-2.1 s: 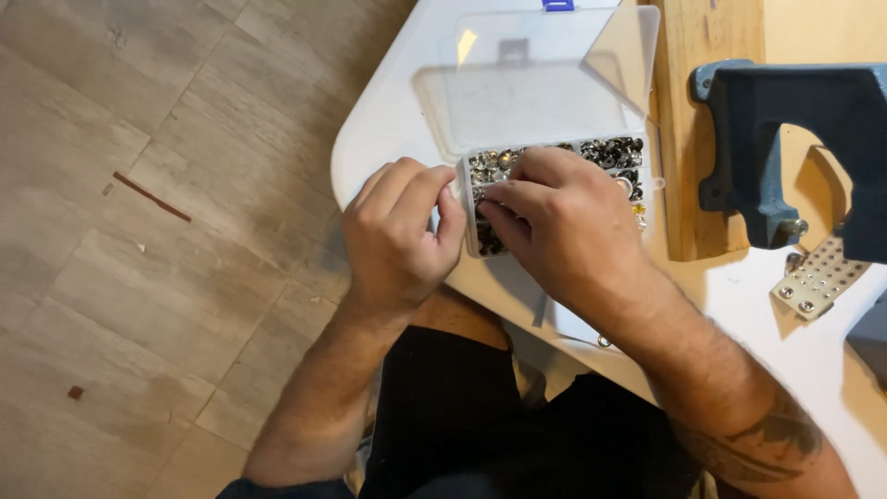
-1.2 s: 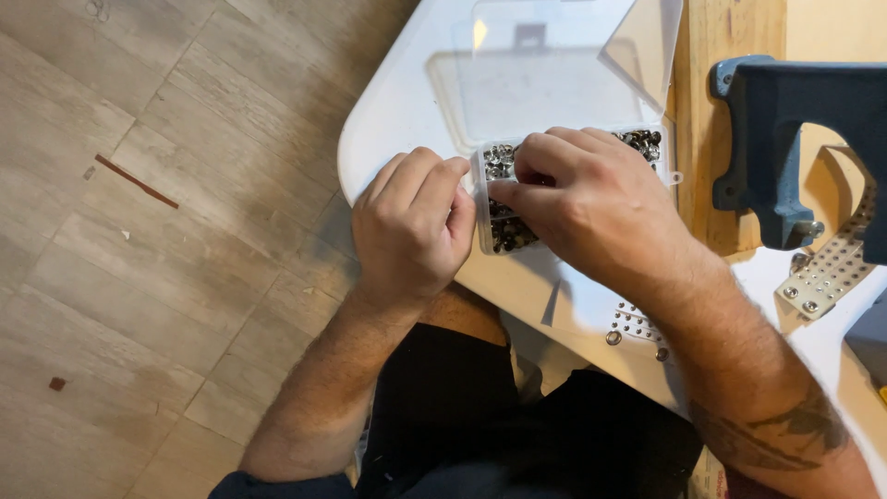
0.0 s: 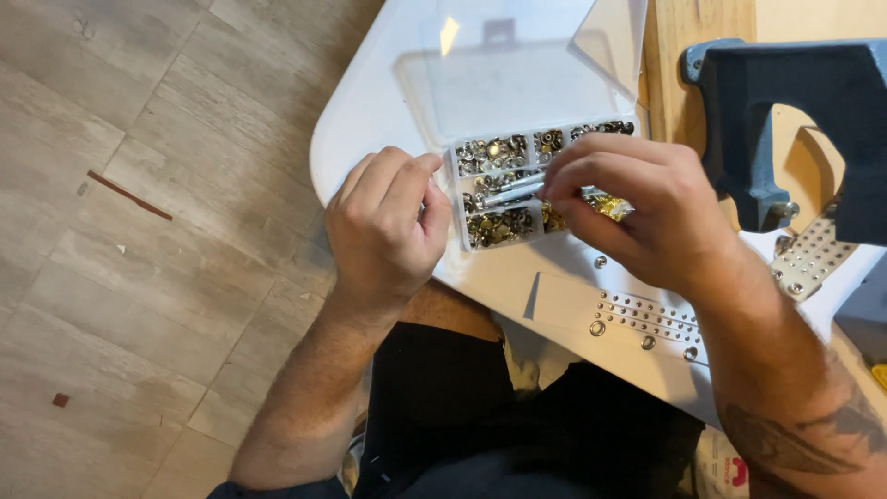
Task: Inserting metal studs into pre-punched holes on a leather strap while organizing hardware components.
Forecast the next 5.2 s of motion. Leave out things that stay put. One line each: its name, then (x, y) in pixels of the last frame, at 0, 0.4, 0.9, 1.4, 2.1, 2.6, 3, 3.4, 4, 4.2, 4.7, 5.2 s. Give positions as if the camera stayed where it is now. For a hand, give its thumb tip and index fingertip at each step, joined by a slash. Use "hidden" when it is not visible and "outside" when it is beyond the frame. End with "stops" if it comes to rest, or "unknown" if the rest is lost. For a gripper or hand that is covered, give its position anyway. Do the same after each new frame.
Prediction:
left hand: (414, 179)/(436, 164) (425, 176)/(441, 165) (423, 177)/(438, 162) (418, 178)/(437, 165) (430, 167)/(423, 195) (418, 176)/(437, 164) (423, 178)/(442, 164) (428, 176)/(444, 165) (425, 170)/(433, 172) (416, 174)/(436, 163) stops
right hand: (545, 197)/(551, 201) (638, 252)/(642, 251) (674, 210)/(669, 219) (484, 190)/(499, 176) (469, 153)/(475, 152) (472, 143)/(464, 145) (527, 165)/(557, 177) (632, 254)/(640, 248) (482, 155)/(500, 157) (500, 133)/(511, 152) (614, 262)/(623, 258) (559, 145)/(580, 154)

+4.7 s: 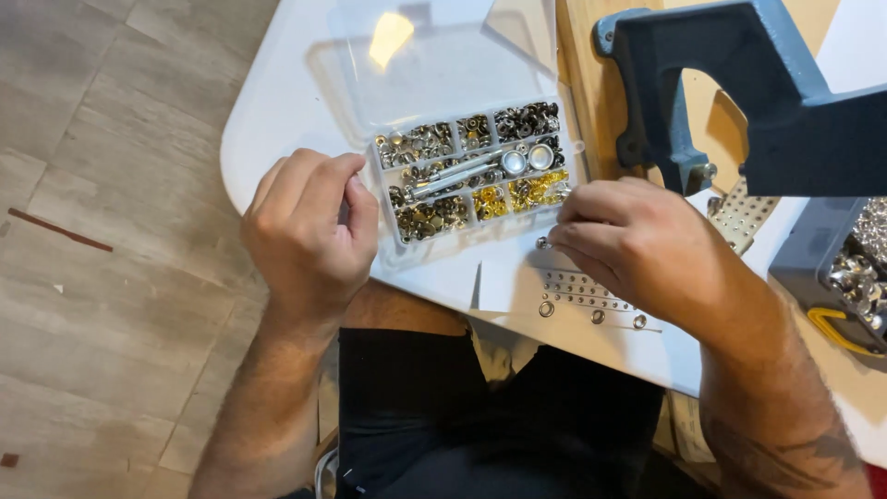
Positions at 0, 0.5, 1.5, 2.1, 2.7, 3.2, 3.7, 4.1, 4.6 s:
right hand: (549, 245)/(558, 240) (474, 134)/(496, 141) (435, 122)/(430, 129) (418, 160)/(410, 149) (435, 134)/(441, 147) (585, 249)/(589, 242) (478, 166)/(490, 157) (414, 156)/(419, 150) (532, 218)/(536, 207)

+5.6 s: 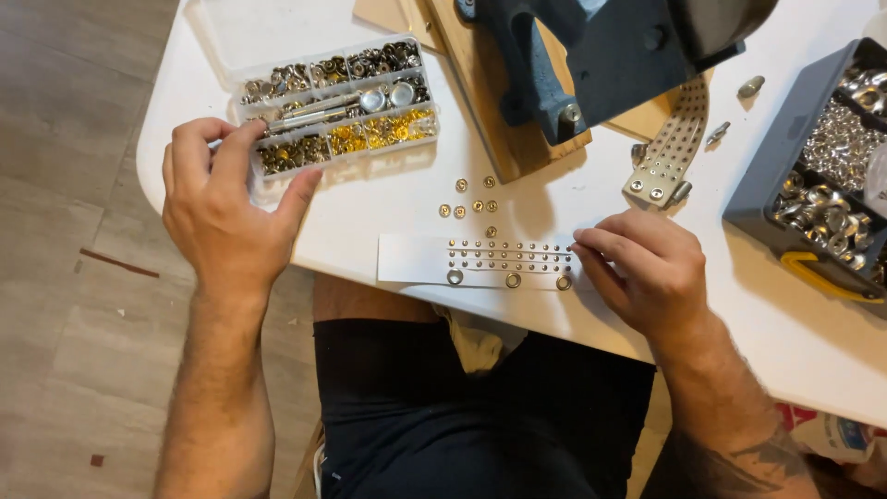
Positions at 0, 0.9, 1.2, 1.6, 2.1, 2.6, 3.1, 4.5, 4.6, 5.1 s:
white studded strap with three eyelets: (492, 259) (526, 278) (527, 281) (526, 283) (526, 283) (526, 283) (531, 296) (519, 311) stops
small metal snap piece: (478, 205) (478, 205) (478, 205) (474, 211) (540, 230) (612, 249) (646, 245) (551, 316) (552, 313) (580, 311)
left hand: (318, 165)/(260, 126) (294, 166)/(234, 124) (284, 204)/(241, 166) (388, 303)/(402, 295) (423, 308)/(425, 304) (447, 291)/(399, 268) (450, 285)/(441, 274) (539, 311)/(510, 274) (540, 308)/(509, 270) (536, 283)/(509, 248)
right hand: (575, 243)/(581, 238) (553, 309)/(550, 268) (543, 271)/(550, 255) (481, 218)/(475, 211) (503, 206)/(509, 210) (625, 240)/(611, 246) (658, 238)/(646, 238) (555, 316)/(559, 316) (554, 313)/(560, 311) (577, 311)/(581, 308)

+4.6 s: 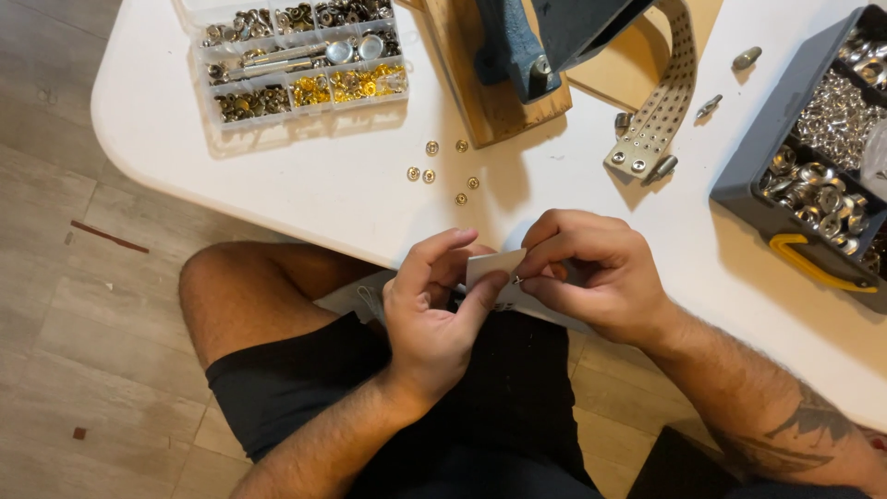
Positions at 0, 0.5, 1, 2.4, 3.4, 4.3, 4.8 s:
white studded strap with three eyelets: (488, 281) (492, 285) (534, 261) (576, 257) stops
cream studded strap with snaps: (675, 86) (675, 86) (675, 86) (677, 73) (747, 177) (406, 286) (334, 186)
small metal snap piece: (517, 280) (543, 276) (587, 292) (558, 198) stops
left hand: (504, 274)/(473, 231) (501, 248)/(475, 209) (454, 232)/(430, 201) (471, 263)/(458, 240) (485, 297)/(450, 231) (353, 285)/(374, 256) (289, 198)/(289, 175)
right hand: (518, 280)/(524, 277) (540, 275)/(545, 272) (591, 291)/(594, 290) (643, 172)/(643, 149) outside/(831, 157) (522, 314)/(508, 290) (450, 179)/(450, 195)

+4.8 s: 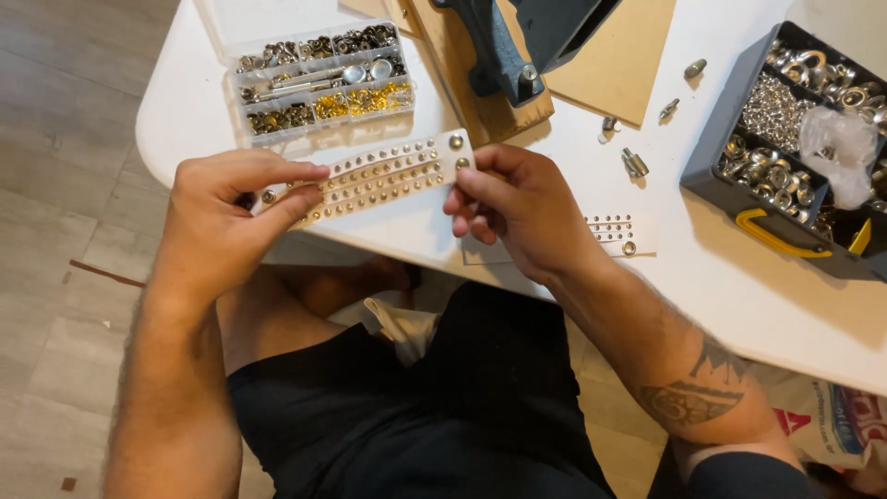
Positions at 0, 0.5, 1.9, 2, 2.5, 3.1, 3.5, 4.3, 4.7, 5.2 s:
cream studded strap with snaps: (360, 180) (329, 153) (336, 139) stops
slim metal press die: (669, 109) (669, 109) (669, 109) (669, 109) (675, 107) (633, 159) (603, 181) (603, 181) (610, 175) (670, 141)
left hand: (322, 192)/(323, 171) (329, 184)/(310, 141) (563, 72)/(544, 69) (572, 66)/(539, 68) (546, 70)/(530, 86) (571, 69)/(502, 45) (574, 53)/(508, 43) (569, 70)/outside (585, 69)/outside (530, 59)/outside
right hand: (459, 171)/(460, 185) (426, 161)/(430, 128) (654, 28)/(655, 23) (678, 31)/(694, 30) (684, 117)/(681, 108) (631, 154)/(633, 157) (597, 178)/(605, 181) (596, 177)/(604, 178) (602, 174)/(610, 177) (661, 144)/(662, 139)

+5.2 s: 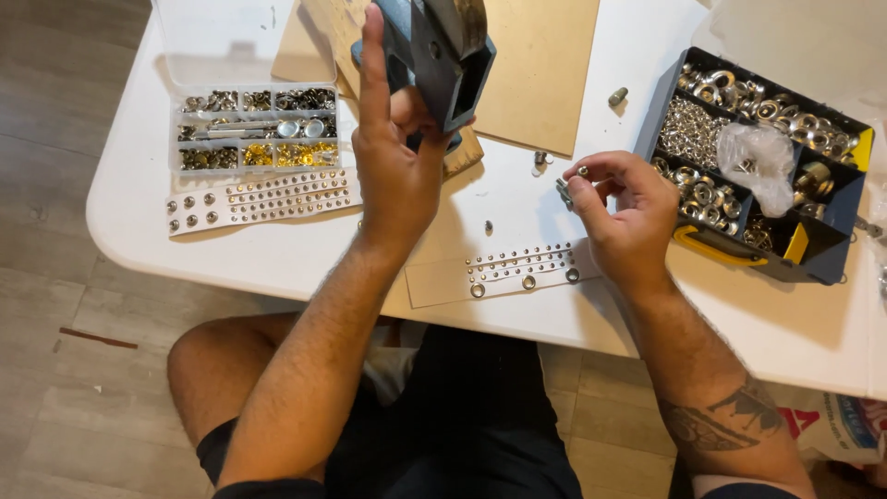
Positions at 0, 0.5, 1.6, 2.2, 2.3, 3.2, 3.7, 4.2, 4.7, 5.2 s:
slim metal press die: (583, 172) (575, 178) (566, 180) (560, 180) (564, 180) (568, 176) (565, 171) (488, 168) (468, 124) hidden
left hand: (437, 114)/(361, 28) (464, 129)/(349, 25) (443, 115)/(355, 37) (475, 108)/(345, 32) (438, 122)/(351, 36) (442, 106)/(357, 40) (426, 124)/(350, 40) (394, 158)/(397, 140) (394, 163)/(397, 153) (417, 146)/(417, 129)
right hand: (576, 176)/(575, 170) (563, 181)/(570, 175) (556, 182)/(564, 179) (553, 184)/(560, 180) (556, 183)/(563, 179) (571, 185)/(568, 164) (565, 178)/(562, 166) (487, 180)/(488, 161) (449, 125)/(448, 106) (448, 115)/(461, 98)

